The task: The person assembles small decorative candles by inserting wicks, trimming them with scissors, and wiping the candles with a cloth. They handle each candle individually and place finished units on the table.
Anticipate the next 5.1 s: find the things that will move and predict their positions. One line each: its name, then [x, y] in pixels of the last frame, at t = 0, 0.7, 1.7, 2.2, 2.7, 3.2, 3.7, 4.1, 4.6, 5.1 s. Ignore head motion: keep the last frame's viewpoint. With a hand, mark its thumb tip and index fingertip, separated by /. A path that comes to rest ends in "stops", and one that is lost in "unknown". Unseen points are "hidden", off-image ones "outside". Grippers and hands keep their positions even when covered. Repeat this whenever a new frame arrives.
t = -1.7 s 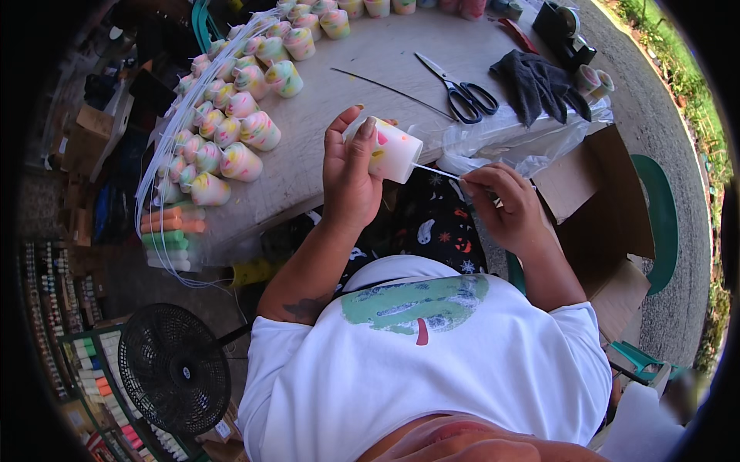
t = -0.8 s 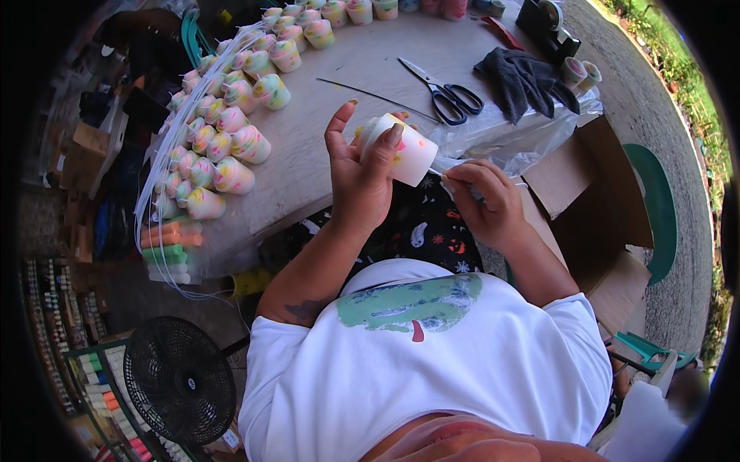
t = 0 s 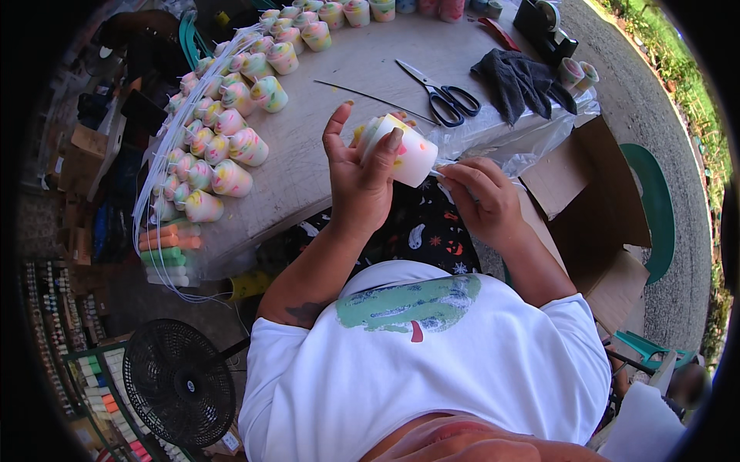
pastel swirl candle with pink and green spots: [400, 150] [412, 156] [462, 196] [629, 233] [587, 214] hidden hidden hidden hidden hidden
pastel swirl candle with orange-spotted base: [570, 73] [570, 73] [570, 73] [570, 73] [570, 73] [570, 73] [568, 68] [575, 64] [329, 133] [342, 136]
long white wick: [438, 173] [453, 174] [536, 183] [580, 188] [561, 168] [522, 204] [483, 180] [479, 174] [479, 174] [433, 151]
left hand: [386, 130]/[354, 106] [418, 147]/[376, 110] [421, 162]/[416, 161] [502, 137]/[499, 135] [413, 104]/[409, 111] [435, 191]/[422, 190] [394, 145]/[390, 142] [370, 136]/[353, 101] [318, 131]/[315, 111] [301, 122]/[340, 122]
right hand: [446, 185]/[445, 170] [447, 184]/[445, 174] [462, 226]/[482, 171] [623, 244]/[640, 225] [579, 219]/[589, 208] [572, 218]/[574, 216] [551, 73]/[572, 59] [547, 72]/[581, 55] [395, 153]/[398, 101] [438, 161]/[446, 152]

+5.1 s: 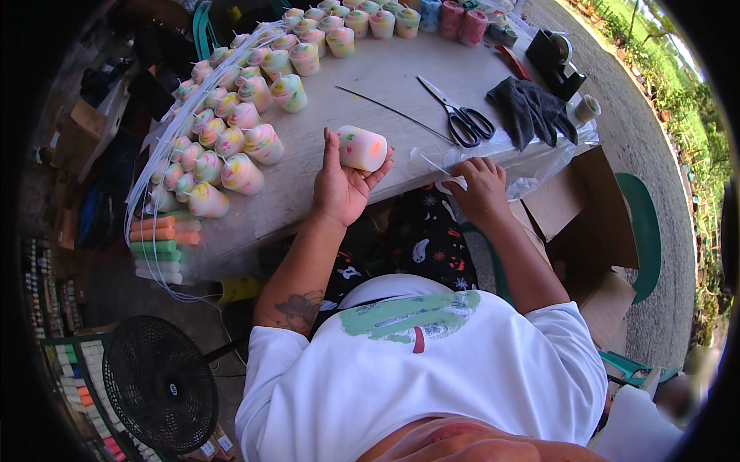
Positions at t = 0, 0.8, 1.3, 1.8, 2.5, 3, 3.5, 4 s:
pastel swirl candle with orange-spotted base: [362, 149] [436, 145] [392, 118] [409, 123] [411, 126] [424, 140] [407, 145] [434, 176]
long white wick: [445, 172] [469, 177] [461, 208] hidden hidden hidden hidden [477, 202]
dark gray cloth: [530, 111] [530, 111] [523, 107] [415, 132] [477, 48] [492, 88] stops
left hand: [323, 130]/[359, 134] [403, 116]/[430, 132] [362, 92]/[392, 107] [400, 106]/[425, 108] [378, 101]/[396, 106] [393, 115]/[407, 123] [376, 123]/[392, 129] [403, 146]/[420, 152]
right hand: [448, 183]/[455, 174] [477, 192]/[480, 186] [501, 97]/[519, 85] [416, 142]/[421, 106] [462, 39]/[483, 18] [486, 220]/[491, 215] [432, 208]/[427, 194] [495, 217]/[494, 210]

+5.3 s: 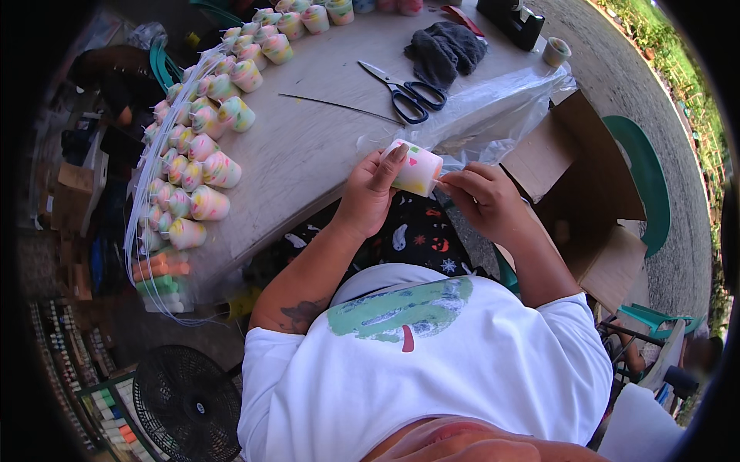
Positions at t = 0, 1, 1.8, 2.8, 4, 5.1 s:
pastel swirl candle with orange-spotted base: [413, 169] [459, 175] [539, 204] hidden hidden hidden
pastel swirl candle with white base: [555, 52] [555, 52] [555, 52] [545, 67] [306, 122] [251, 192]
long white wick: [442, 182] [425, 165] [532, 175] [465, 158] hidden hidden
dark gray cloth: [445, 52] [445, 52] [445, 52] [446, 45] [416, 53] [418, 49]
thin metal rod: [341, 106] [341, 106] [341, 106] [341, 106] [341, 106] [330, 177]
left hand: [391, 144]/[409, 150] [439, 163]/[446, 130] [512, 155]/[523, 142] [442, 59]/[440, 42] [264, 115]/[308, 106] [267, 195]/[227, 174]
right hand: [450, 188]/[446, 182] [453, 199]/[476, 147] [556, 196]/[560, 193] [528, 72]/[551, 51] [428, 50]/[430, 36] [449, 148]/[433, 132]

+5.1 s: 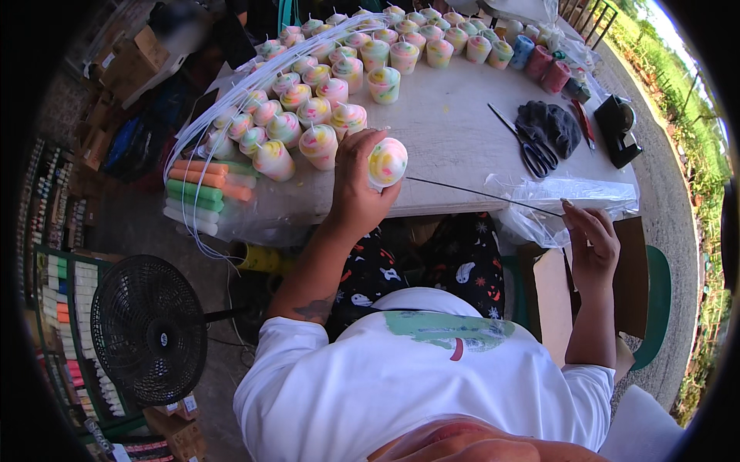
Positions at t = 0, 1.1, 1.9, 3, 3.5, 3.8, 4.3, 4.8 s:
pastel swirl candle with white base: [386, 163] [473, 216] [427, 144] stops
thin metal rod: [486, 195] [406, 195] [462, 125] stops
left hand: [394, 174]/[385, 133] [449, 214]/[468, 170] [436, 161]/[415, 122] [398, 209]/[393, 195] [258, 461]/[294, 396] outside [348, 298]/[368, 263] [362, 246]/[377, 235]
right hand: [566, 221]/[566, 204] [518, 214]/[519, 194] [546, 154]/[552, 137] [647, 382]/[662, 359] unknown

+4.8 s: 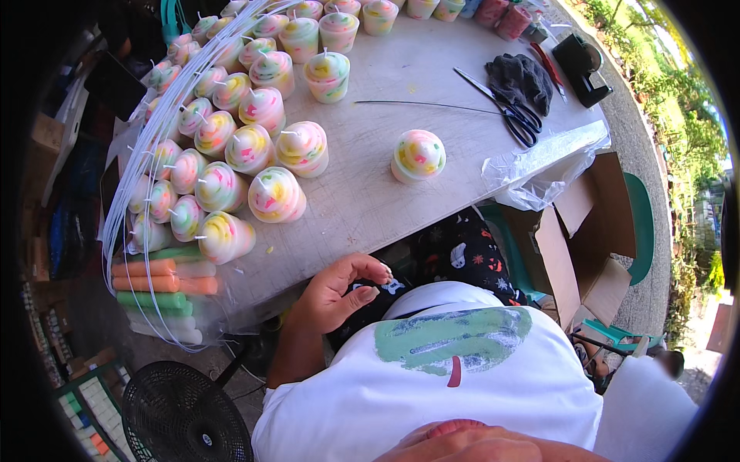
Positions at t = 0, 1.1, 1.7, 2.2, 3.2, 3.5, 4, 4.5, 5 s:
pastel swirl candle with white base: [417, 157] [417, 157] [417, 157] [417, 157] [417, 157] [417, 157] [417, 157] [417, 157] [519, 165]
white printed cloth: hidden [619, 417] [601, 430] [606, 398] [683, 183] [633, 217] [649, 230] stops
left hand: [372, 293]/[382, 272] [494, 437]/[514, 408] unknown
right hand: [549, 370]/[550, 363] [623, 312]/[625, 285] [644, 414]/[635, 417] [671, 391]/[658, 402] [683, 222]/[681, 219] [633, 228]/[629, 227] [603, 191]/[610, 184] [525, 199]/[523, 193] [555, 206]/[555, 201]

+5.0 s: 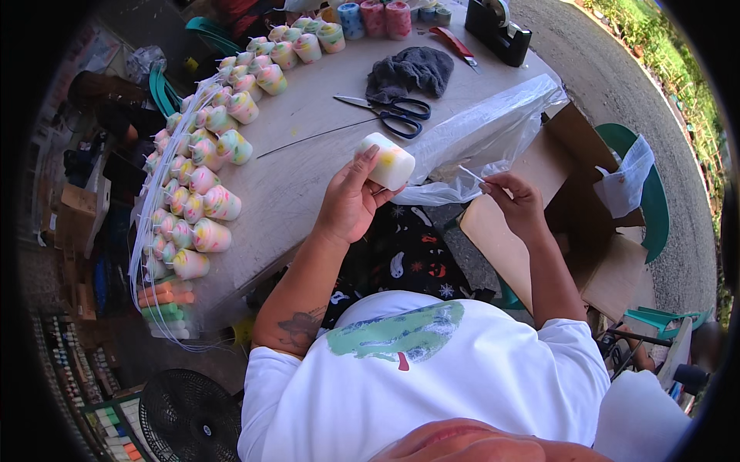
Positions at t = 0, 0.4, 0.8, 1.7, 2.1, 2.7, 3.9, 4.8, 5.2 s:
pastel swirl candle with pink and green spots: hidden hidden hidden hidden hidden hidden [267, 128] [325, 133] [325, 133]
pastel swirl candle with orange-spotted base: hidden hidden hidden hidden hidden hidden [242, 168] [289, 138] [289, 138]
pastel swirl candle with white base: [386, 161] [456, 166] [458, 170] [481, 186] [467, 191] [503, 199] [148, 188] [255, 198] hidden
pastel swirl candle with yellow patches: hidden hidden hidden hidden hidden hidden outside [304, 62] [270, 81]
long white wick: [475, 176] [478, 199] [478, 200] [490, 210] [494, 210] [520, 219] [213, 217] [335, 201] [335, 201]
left hand: [365, 148]/[381, 147] [445, 146]/[455, 156] [448, 154]/[455, 159] [469, 173]/[468, 166] [440, 159]/[461, 162] [480, 151]/[501, 168] [108, 185]/[120, 166] [252, 182]/[242, 171] [254, 100]/[247, 83]
right hand: [485, 188]/[483, 182] [502, 207]/[505, 200] [501, 206]/[505, 201] [494, 209]/[501, 191] [534, 197]/[537, 182] [555, 256]/[560, 245] outside [289, 80]/[300, 43] [276, 105]/[265, 57]

